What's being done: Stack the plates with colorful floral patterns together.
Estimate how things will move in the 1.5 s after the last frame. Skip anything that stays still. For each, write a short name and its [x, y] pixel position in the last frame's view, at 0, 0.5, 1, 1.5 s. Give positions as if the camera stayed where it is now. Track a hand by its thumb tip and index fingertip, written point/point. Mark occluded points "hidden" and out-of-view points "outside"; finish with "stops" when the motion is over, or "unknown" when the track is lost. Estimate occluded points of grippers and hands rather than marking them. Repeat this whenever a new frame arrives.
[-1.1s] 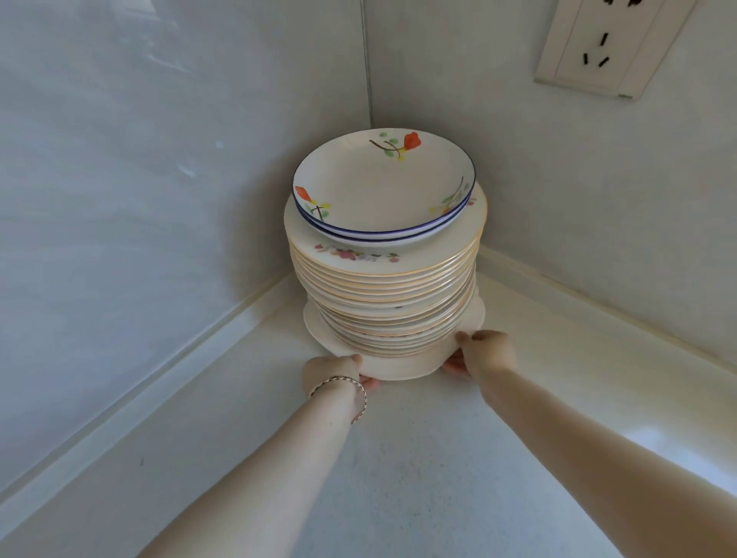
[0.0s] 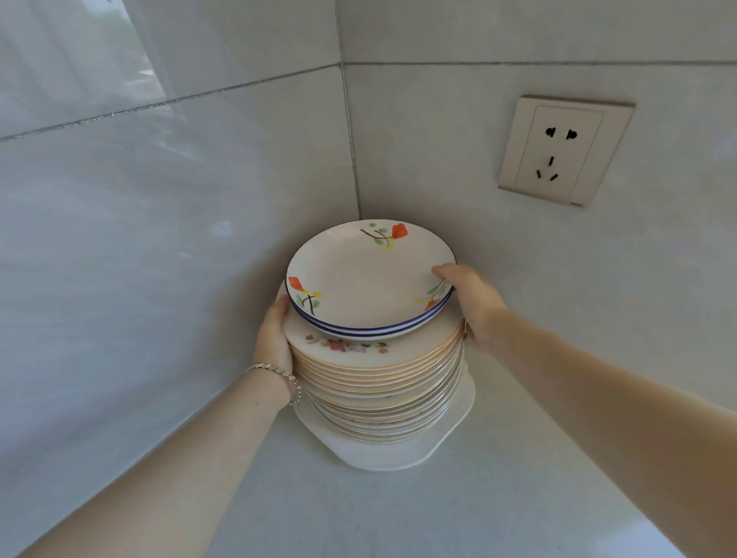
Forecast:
left hand: [292, 289]/[314, 284] [279, 270]/[304, 271] [289, 279]/[304, 290] [275, 283]/[298, 305]
right hand: [431, 269]/[431, 270] [439, 282]/[427, 260] [441, 284]/[444, 267] [457, 310]/[466, 284]

